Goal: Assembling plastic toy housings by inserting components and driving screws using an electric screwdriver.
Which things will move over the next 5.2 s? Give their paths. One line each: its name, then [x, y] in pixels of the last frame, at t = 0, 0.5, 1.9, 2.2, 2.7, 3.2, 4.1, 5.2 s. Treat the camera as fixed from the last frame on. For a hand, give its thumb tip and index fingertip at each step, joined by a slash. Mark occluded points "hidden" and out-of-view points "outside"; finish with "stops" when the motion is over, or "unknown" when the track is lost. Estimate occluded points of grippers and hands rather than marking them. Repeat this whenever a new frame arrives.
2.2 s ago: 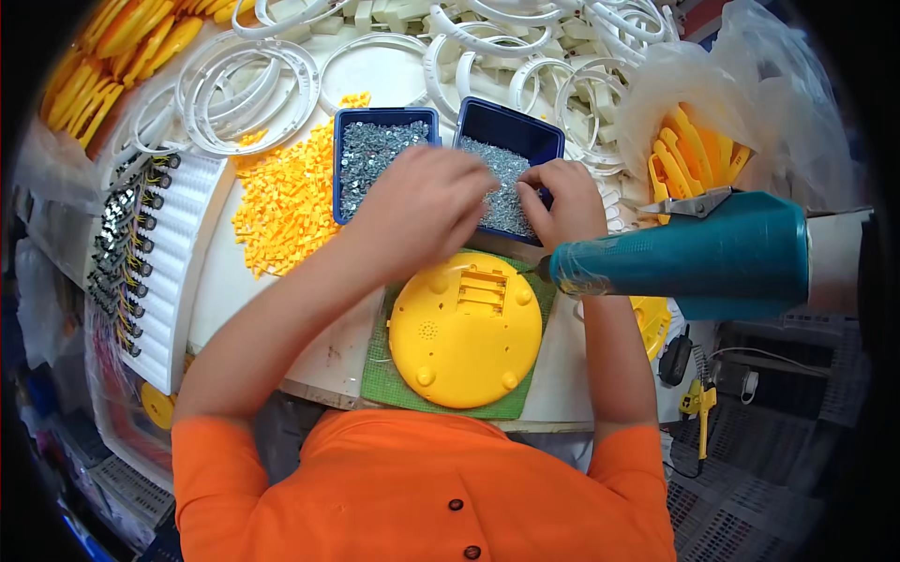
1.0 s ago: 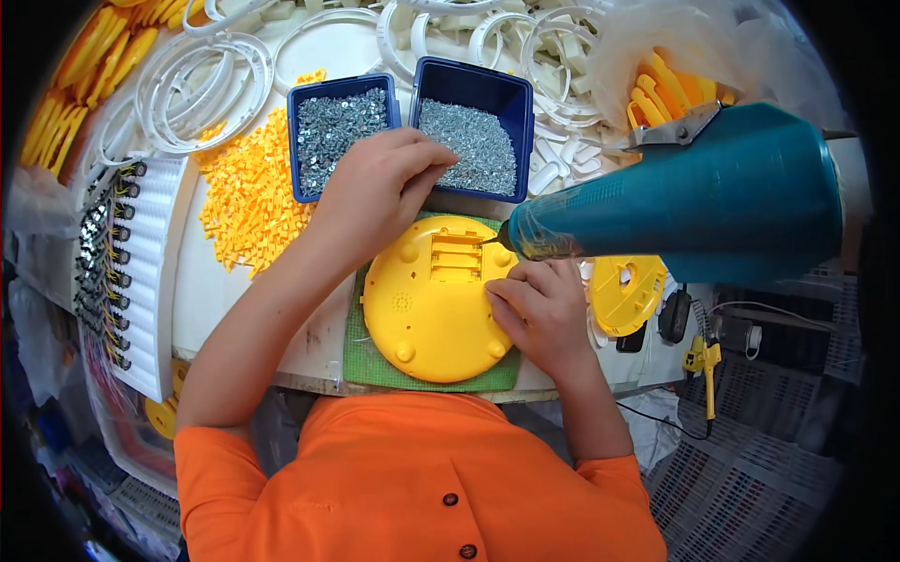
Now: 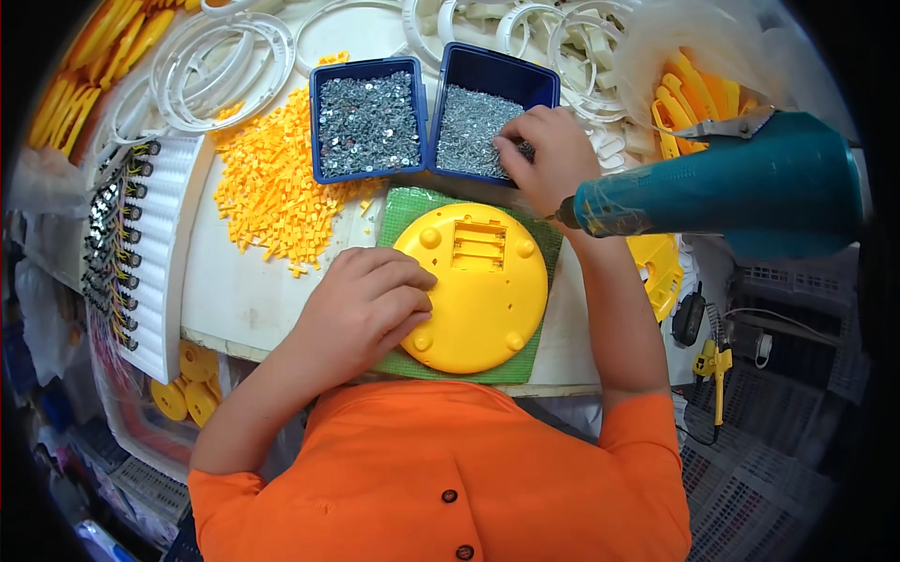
left hand: [420, 318]/[418, 306] [462, 196]/[469, 180] [422, 224]/[431, 207] [413, 225]/[426, 202] [462, 139]/[453, 133] [413, 191]/[410, 182] [404, 210]/[422, 185] [441, 170]/[446, 162]
right hand: [504, 142]/[508, 137] [554, 223]/[556, 205] [511, 155]/[514, 142] [507, 153]/[513, 150] [552, 207]/[559, 187] [500, 146]/[504, 139] [546, 297]/[548, 290] [499, 146]/[499, 133]

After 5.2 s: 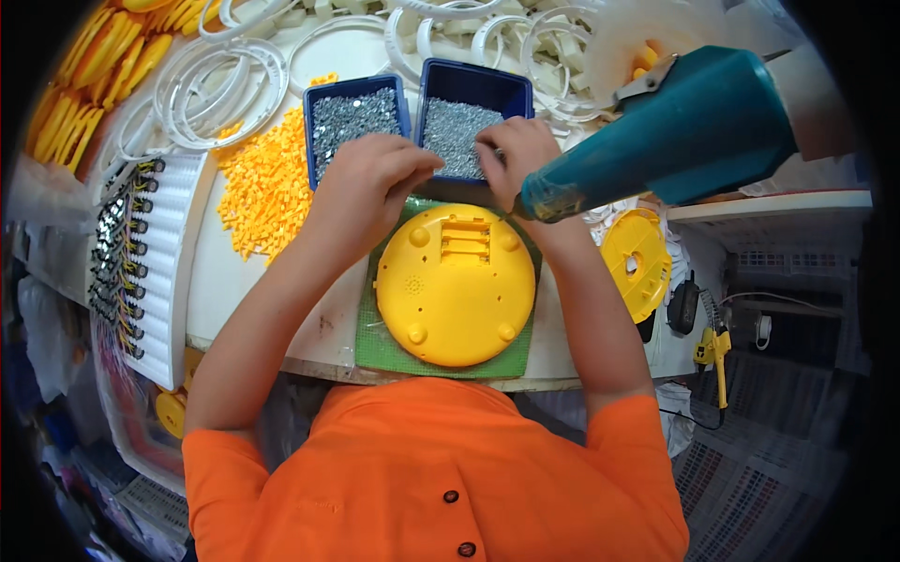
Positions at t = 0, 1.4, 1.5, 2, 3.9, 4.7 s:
teal electric screwdriver: [664, 138] [664, 138] [664, 138] [673, 142] [653, 287] [667, 302]
left hand: [427, 173]/[431, 165] [410, 354]/[436, 324] [416, 348]/[439, 316] [506, 247]/[482, 215] [490, 255]/[491, 217] [475, 275]/[485, 265]
right hand: [482, 149]/[481, 137] [496, 353]/[514, 347] [513, 345]/[542, 326] [753, 220]/[595, 101] [696, 313]/[572, 199] [721, 338]/[599, 207]

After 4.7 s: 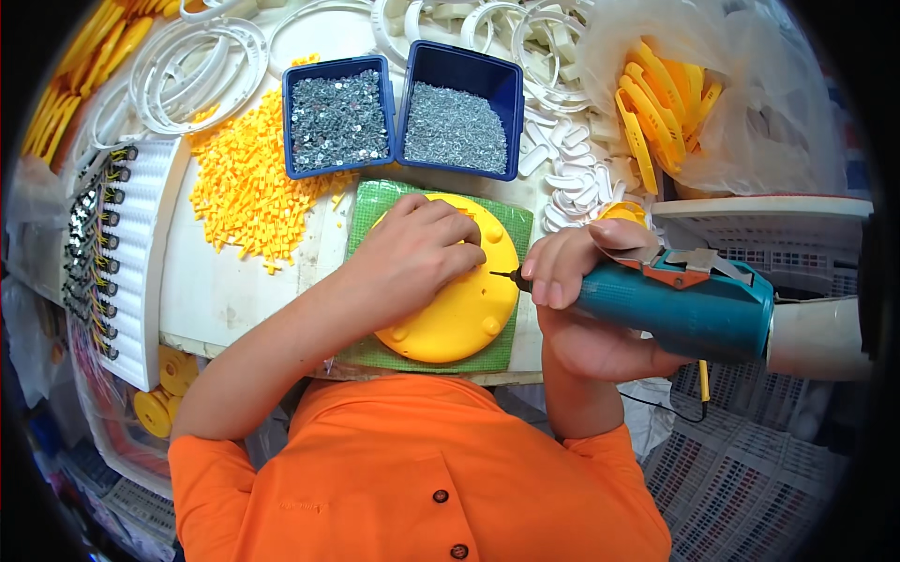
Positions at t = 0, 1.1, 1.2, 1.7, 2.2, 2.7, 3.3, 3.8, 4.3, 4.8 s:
round yellow toy housing: [444, 281] [440, 281] [440, 281] [440, 281] [441, 284] [439, 284] [436, 289] [440, 292] [421, 283] [419, 285]
teal electric screwdriver: [654, 301] [647, 285] [648, 290] [645, 298] [635, 287] [586, 276] [555, 331] [498, 324] [462, 223] [432, 234]
left hand: [459, 269]/[470, 259] [454, 199]/[448, 190] [462, 258]/[460, 247] [464, 290]/[461, 280] [481, 242]/[488, 207] [479, 247]/[475, 216] [499, 248]/[478, 220] [491, 245]/[479, 210] [408, 275]/[369, 218] [406, 278]/[369, 216]
right hand: [716, 342]/[601, 206] [702, 331]/[596, 202] [701, 333]/[598, 216] [701, 328]/[582, 226] [690, 332]/[588, 210] [640, 311]/[526, 230] [575, 313]/[436, 263] [566, 350]/[410, 274] [582, 239]/[370, 170] [533, 266]/[359, 195]

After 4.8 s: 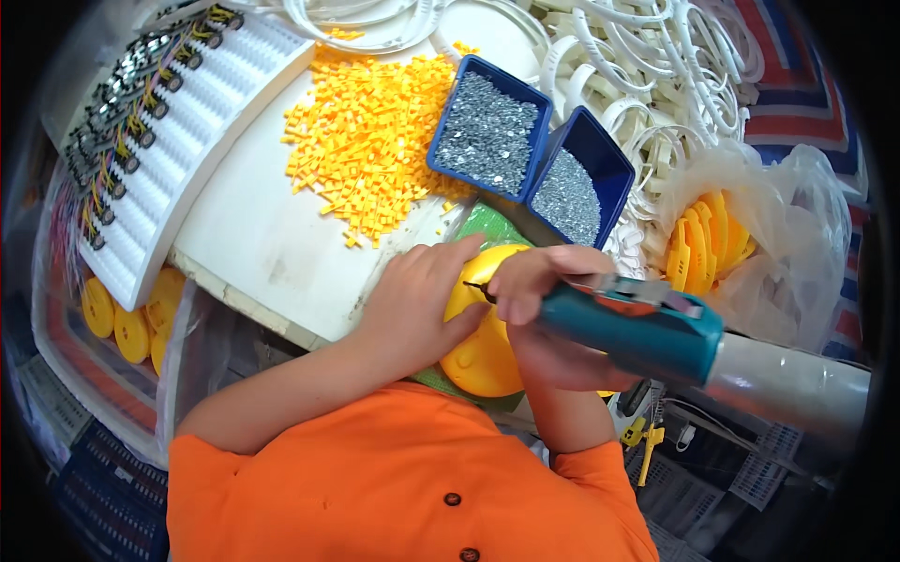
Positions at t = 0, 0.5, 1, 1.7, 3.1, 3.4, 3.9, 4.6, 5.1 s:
teal electric screwdriver: [616, 325] [630, 270] [672, 324] [651, 320] [634, 415] [605, 465] [593, 449] [549, 461] [714, 347]
left hand: [478, 308]/[479, 239] [518, 278]/[529, 229] [549, 301]/[554, 269] [552, 316]/[545, 276] [524, 359]/[545, 330] [482, 383]/[518, 352] [491, 376]/[522, 348] [442, 349]/[479, 333] [430, 377]/[486, 333]
right hand: [663, 373]/[567, 257] [679, 300]/[595, 215] [704, 365]/[676, 258] [682, 355]/[648, 267] [649, 454]/[638, 356] [616, 499]/[604, 410] [601, 492]/[586, 387] [512, 434]/[493, 401] [719, 416]/[715, 307]

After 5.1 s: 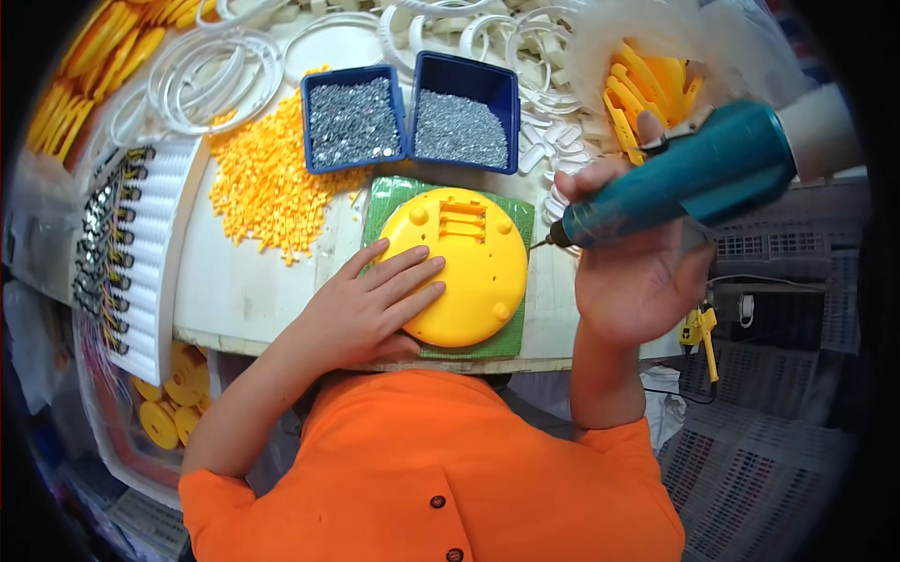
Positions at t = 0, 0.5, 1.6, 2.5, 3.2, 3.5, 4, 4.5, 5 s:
round yellow toy housing: [451, 267] [479, 249] [183, 435] hidden hidden hidden hidden hidden hidden
teal electric screwdriver: [675, 178] [637, 112] stops
round yellow housing half-shell: hidden hidden hidden hidden hidden hidden [123, 79] [448, 284] [441, 278]
left hand: [414, 351]/[439, 287] [445, 289]/[437, 214] [172, 444]/[172, 454] [131, 419]/[126, 418] [191, 24]/[192, 16] [188, 14]/[185, 14] [58, 154]/[77, 127] [281, 228]/[279, 219] [319, 15]/[307, 13]
right hand: [712, 244]/[627, 130] [527, 288]/[540, 216] [355, 337]/[335, 327] [378, 296]/[366, 283] [410, 281]/[407, 271] [405, 287]/[406, 280] [385, 280]/[381, 251] [494, 254]/[499, 237] [475, 266]/[483, 242]

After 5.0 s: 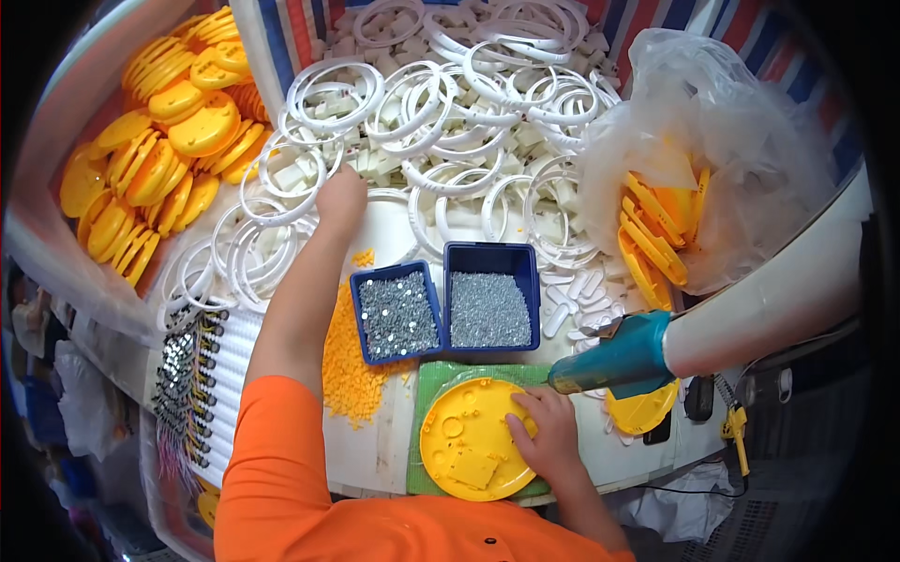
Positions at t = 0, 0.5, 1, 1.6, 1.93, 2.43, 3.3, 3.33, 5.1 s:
white square gearbox: hidden [407, 329] [491, 437] [485, 429] [486, 423] [478, 436] stops
left hand: [362, 183]/[351, 179] [384, 319]/[388, 300] [441, 460]/[436, 438] [476, 449]/[498, 406] [471, 447]/[491, 405] [468, 455]/[487, 421] [474, 313]/[471, 301] [472, 308]/[467, 298] [476, 319]/[474, 312]
right hand: [513, 421]/[520, 400] [505, 421]/[510, 400] [507, 442]/[511, 436] [495, 441]/[502, 438] [490, 435]/[498, 434] [532, 375]/[534, 367] [528, 321]/[529, 315] [532, 326]/[532, 320] [509, 388]/[513, 380]

